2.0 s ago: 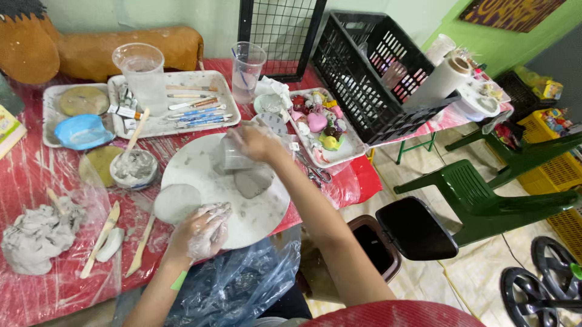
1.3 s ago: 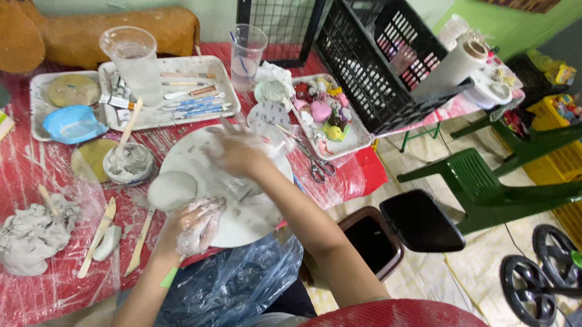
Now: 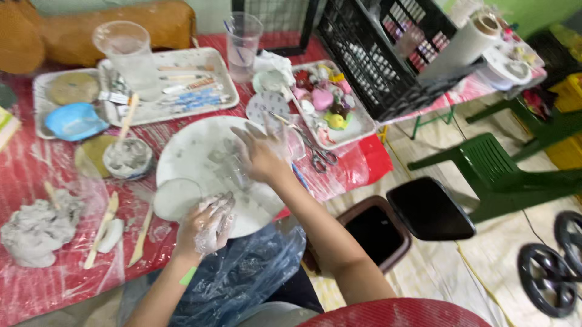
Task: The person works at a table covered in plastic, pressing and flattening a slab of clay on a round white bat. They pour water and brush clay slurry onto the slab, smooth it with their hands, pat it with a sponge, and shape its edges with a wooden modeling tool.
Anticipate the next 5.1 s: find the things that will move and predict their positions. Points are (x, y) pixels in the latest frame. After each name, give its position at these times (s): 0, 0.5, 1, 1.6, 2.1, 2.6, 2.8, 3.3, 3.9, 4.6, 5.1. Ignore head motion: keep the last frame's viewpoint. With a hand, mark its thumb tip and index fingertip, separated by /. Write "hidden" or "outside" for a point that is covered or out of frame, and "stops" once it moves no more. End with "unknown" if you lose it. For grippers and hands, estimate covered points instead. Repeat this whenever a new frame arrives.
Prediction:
clear plastic bottle with label: (269, 154) (263, 144) (296, 145) (245, 135) (243, 148) (248, 146) (244, 129) (249, 153) (247, 123) (275, 159) (271, 151)
round white turntable bat: (223, 177) (221, 177) (227, 178) (230, 176) (233, 174) (234, 173) (235, 173) (238, 171) (234, 173) stops
small smooth clay disc: (178, 200) (181, 206) (204, 220) (249, 218) (248, 213) (248, 213) (248, 213) (248, 213) (232, 214) (190, 194) (211, 214)
left hand: (232, 217)/(232, 203) (235, 215)/(235, 201) (202, 180)/(200, 165) (196, 176)/(185, 152) (196, 173)/(184, 150) (197, 169)/(177, 145) (196, 166)/(177, 142) (196, 164)/(192, 141) (192, 158)/(191, 130) (263, 216)/(260, 199) (263, 221)/(265, 205)
right hand: (235, 146)/(232, 128) (223, 129)/(222, 116) (265, 172)/(275, 129) (211, 117)/(214, 110) (220, 132)/(214, 116) (210, 126)/(209, 115) (204, 109)/(208, 102) (209, 135)/(207, 116) (215, 80)/(218, 64) (246, 140)/(243, 124) (242, 129)/(241, 122)

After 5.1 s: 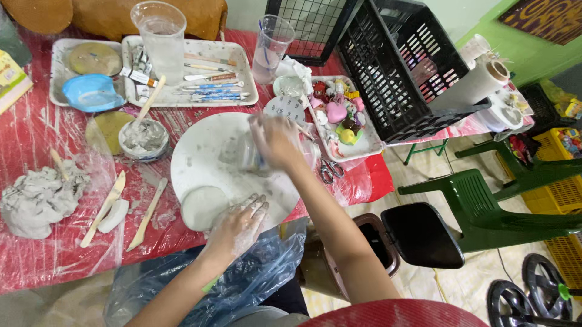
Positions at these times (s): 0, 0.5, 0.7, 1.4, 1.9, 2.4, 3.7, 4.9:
clear plastic bottle with label: (277, 154) (279, 140) (283, 175) (280, 161) (284, 181) (284, 184) (250, 180) (248, 170)
small smooth clay disc: (206, 208) (194, 199) (188, 191) (186, 180) (184, 160) (183, 159) (233, 119) (233, 117)
left hand: (259, 223)/(264, 207) (256, 221)/(253, 210) (246, 216)/(241, 208) (235, 219)/(230, 210) (213, 204)/(211, 200) (207, 203)/(210, 198) (189, 199)/(179, 159) (189, 206)/(169, 155)
right hand: (253, 128)/(252, 121) (259, 95)/(262, 88) (258, 169)/(258, 148) (250, 146)/(245, 127) (249, 181)/(240, 151) (245, 188)/(242, 156) (196, 154)/(207, 138) (216, 139)/(210, 111)

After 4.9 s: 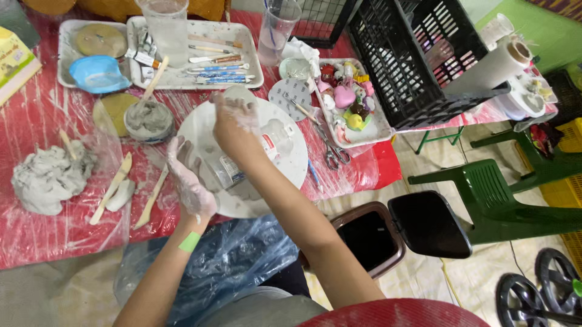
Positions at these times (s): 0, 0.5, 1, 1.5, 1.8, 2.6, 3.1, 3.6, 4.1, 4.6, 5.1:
clear plastic bottle with label: (253, 154) (274, 186) (274, 185) (275, 165) (277, 154) (277, 183) (326, 156) stops
large gray clay slab: (242, 178) (242, 178) (242, 178) (242, 178) (242, 178) (242, 178) (242, 178) (277, 156) (271, 160) (271, 167) (271, 166)
small smooth clay disc: (238, 100) (238, 100) (229, 102) (214, 105) (208, 113) stops
left hand: (193, 188)/(175, 138) (202, 191)/(187, 140) (174, 189)/(191, 152) (191, 196)/(211, 168) (188, 191)/(209, 166) (208, 198)/(219, 172) (279, 195)/(255, 137) (272, 198)/(254, 142) (276, 200)/(247, 133) stops
right hand: (222, 123)/(216, 95) (269, 183)/(260, 154) (270, 185)/(260, 164) (258, 155)/(257, 131) (252, 132)/(253, 107) (244, 196)/(244, 161) (316, 140)/(336, 123) (272, 155)/(275, 144) (267, 143)/(278, 144) (259, 157)/(275, 152) (265, 156)/(264, 155)

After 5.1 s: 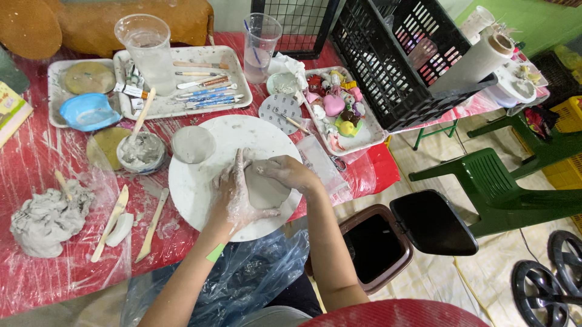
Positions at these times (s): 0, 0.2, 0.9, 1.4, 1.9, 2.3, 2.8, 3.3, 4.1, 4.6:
clear plastic bottle with label: (322, 166) (322, 166) (322, 166) (322, 166) (322, 166) (322, 166) (322, 166) (312, 151) (290, 183) (285, 201)
large gray clay slab: (266, 185) (267, 184) (266, 183) (261, 188) (298, 132) (263, 176) (258, 173) stops
left hand: (277, 216)/(238, 150) (277, 214)/(237, 148) (279, 212)/(233, 150) (268, 213)/(228, 149) (221, 174)/(214, 156) (235, 192)/(236, 177) (246, 207)/(244, 190) (246, 214)/(244, 190) (223, 199)/(205, 168) (230, 200)/(217, 171)
right hand: (262, 171)/(262, 170) (265, 171)/(262, 169) (251, 159)/(252, 167) (264, 187)/(253, 171) (307, 147)/(306, 127) (275, 184)/(271, 169) (276, 177)/(274, 156) (294, 168)/(301, 131) (245, 179)/(236, 157) (261, 201)/(259, 177)

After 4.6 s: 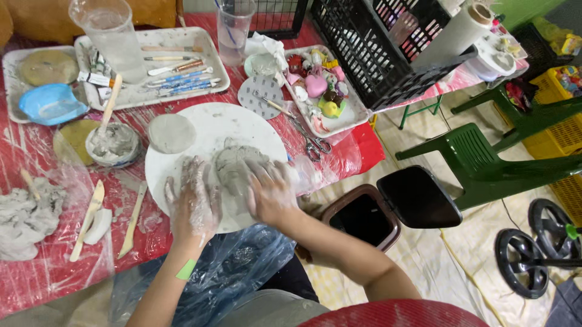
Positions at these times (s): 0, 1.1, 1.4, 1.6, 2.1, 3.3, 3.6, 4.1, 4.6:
clear plastic bottle with label: (271, 186) (250, 138) (263, 158) (261, 149) (259, 131) (287, 120) stops
small smooth clay disc: (171, 134) (175, 197) (166, 170) stops
round yellow sponge: (76, 143) (76, 143) (76, 143) (76, 143) (76, 143) (76, 143) (76, 143) (61, 121) (220, 128)
left hand: (216, 189)/(200, 160) (234, 195)/(225, 176) (226, 197)/(220, 178) (226, 196)/(220, 188) (226, 193)/(222, 189) (102, 156)/(87, 152) (103, 165)/(84, 147) (68, 134)/(52, 120) (222, 149)/(200, 107)
right hand: (248, 188)/(244, 164) (218, 114)/(226, 116) (224, 152)/(219, 131) (230, 126)/(228, 109) (230, 102)/(234, 87) (278, 114)/(274, 93) (254, 114)/(249, 93) (244, 126)/(236, 101) (235, 141)/(226, 128)

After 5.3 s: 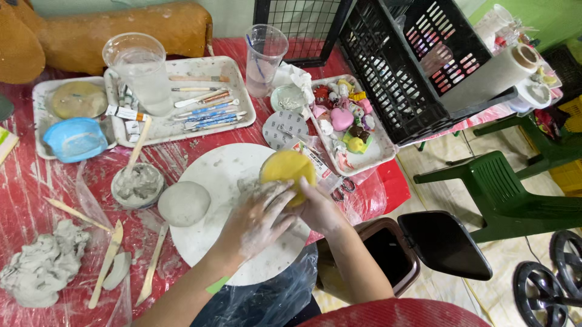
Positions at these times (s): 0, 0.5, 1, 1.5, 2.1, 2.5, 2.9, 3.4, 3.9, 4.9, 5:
round yellow sponge: (287, 177) (283, 190) (310, 189) (333, 203) (383, 215) (369, 206) (348, 206) (350, 208) (409, 222) (367, 194) (363, 190)
left hand: (288, 212)/(289, 188) (265, 195)/(260, 184) (297, 204)/(298, 190) (297, 227)/(297, 213) (318, 262)/(323, 241) (316, 246)/(322, 232) (332, 238)/(325, 220) (309, 212)/(304, 210) (332, 249)/(328, 235) (299, 98)/(303, 71) (296, 93)/(298, 75)
right hand: (303, 180)/(288, 169) (287, 195)/(285, 175) (314, 196)/(310, 183) (333, 211)/(349, 219) (382, 225)/(398, 231) (375, 213)/(380, 204) (356, 210)/(359, 193) (355, 214)/(364, 200) (415, 231)/(425, 222) (371, 204)/(381, 194) (369, 199)/(375, 188)

